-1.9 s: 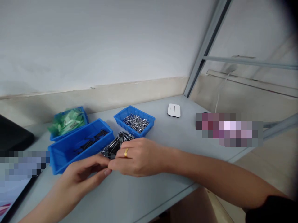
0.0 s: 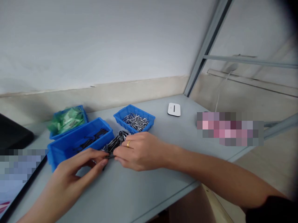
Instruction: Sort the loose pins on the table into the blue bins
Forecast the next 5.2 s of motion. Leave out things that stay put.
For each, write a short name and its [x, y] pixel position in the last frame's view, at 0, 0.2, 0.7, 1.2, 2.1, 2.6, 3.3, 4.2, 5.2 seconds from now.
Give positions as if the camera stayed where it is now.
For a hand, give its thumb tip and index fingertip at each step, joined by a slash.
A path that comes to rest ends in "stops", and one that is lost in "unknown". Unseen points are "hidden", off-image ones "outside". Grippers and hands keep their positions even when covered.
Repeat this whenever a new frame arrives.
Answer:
right hand: [117, 157]/[124, 157] [116, 157]/[124, 156] [118, 155]/[124, 155] [120, 147]/[125, 147] [121, 162]/[124, 158] [122, 162]/[124, 159] [121, 162]/[123, 159] [123, 160]/[124, 159] [123, 160]/[126, 159]

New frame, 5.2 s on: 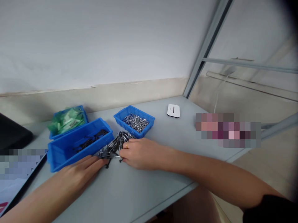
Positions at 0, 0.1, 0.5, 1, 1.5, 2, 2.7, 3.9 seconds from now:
silver nail: [115, 157] [115, 157] [115, 157] [111, 163] [104, 161] [104, 166] hidden [110, 163]
left hand: [89, 170]/[107, 165] [93, 169]/[108, 165] [103, 171]/[111, 167] [106, 167]/[103, 168] [104, 167]/[105, 162] [105, 170]/[106, 166] [110, 169]/[112, 170] [111, 167]/[111, 171]
right hand: [123, 159]/[125, 158] [123, 159]/[125, 158] [123, 158]/[125, 158] [112, 165]/[120, 163] [114, 157]/[121, 157] [112, 165]/[121, 164] [115, 163]/[111, 164] [116, 160]/[115, 160]

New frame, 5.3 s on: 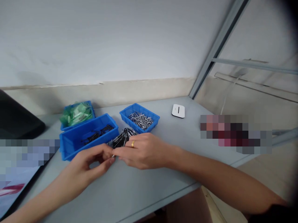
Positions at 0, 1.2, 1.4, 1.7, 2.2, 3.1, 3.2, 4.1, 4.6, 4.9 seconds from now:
silver nail: [114, 155] [112, 153] [113, 155] [112, 157] [113, 150] [110, 155] [109, 155] [114, 152] [115, 144] [114, 145]
right hand: [122, 156]/[115, 153] [124, 154]/[115, 153] [123, 155]/[118, 153] [123, 154]/[124, 155] [121, 156]/[126, 157] [121, 153]/[129, 154] [121, 154]/[129, 155] [120, 152]/[121, 147] [124, 144]/[130, 146] [124, 145]/[123, 144]

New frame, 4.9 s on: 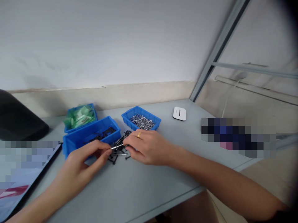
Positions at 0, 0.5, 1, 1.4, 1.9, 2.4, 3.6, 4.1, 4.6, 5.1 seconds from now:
dark metal pin: hidden hidden hidden hidden hidden [118, 155] hidden [116, 162] [118, 162] [119, 161]
left hand: [111, 152]/[111, 153] [113, 153]/[115, 155] [116, 161]/[121, 161] [115, 161]/[120, 160] [114, 160]/[121, 160] [117, 159]/[120, 156] [119, 168]/[117, 173] [120, 167]/[117, 170] [118, 170]/[118, 175] [116, 164]/[116, 168]
right hand: [127, 147]/[126, 146] [126, 156]/[130, 153] [140, 124]/[141, 124] [133, 136]/[131, 133] [123, 159]/[125, 155] [123, 157]/[130, 156] [123, 162]/[119, 164] [120, 166]/[126, 164] [118, 174]/[117, 168] [124, 159]/[131, 159]

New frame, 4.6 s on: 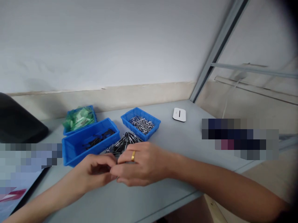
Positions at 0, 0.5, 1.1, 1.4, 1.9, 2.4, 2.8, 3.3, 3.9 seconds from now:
dark metal pin: [116, 164] [117, 164] [119, 165] hidden hidden hidden [117, 159] [117, 159] [120, 155]
left hand: [116, 173]/[116, 177] [115, 167]/[115, 171] [117, 165]/[120, 166] [118, 171]/[118, 174] [122, 181]/[118, 183] [119, 180]/[118, 179] [117, 165]/[116, 172] [114, 161]/[117, 165] [112, 157]/[115, 157]
right hand: [117, 177]/[116, 171] [122, 161]/[129, 162] [117, 172]/[128, 166] [119, 169]/[117, 168] [122, 177]/[121, 175] [120, 176]/[121, 174] [121, 168]/[122, 168] [122, 160]/[126, 159] [122, 158]/[121, 154]

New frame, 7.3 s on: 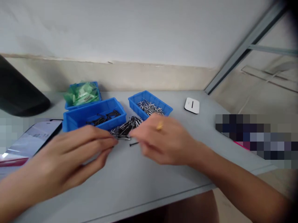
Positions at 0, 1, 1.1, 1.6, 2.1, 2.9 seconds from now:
right hand: [143, 139]/[135, 140] [137, 143]/[133, 147] [136, 142]/[132, 146] [135, 142]/[131, 146] [134, 141]/[132, 144] [124, 148]/[128, 143]

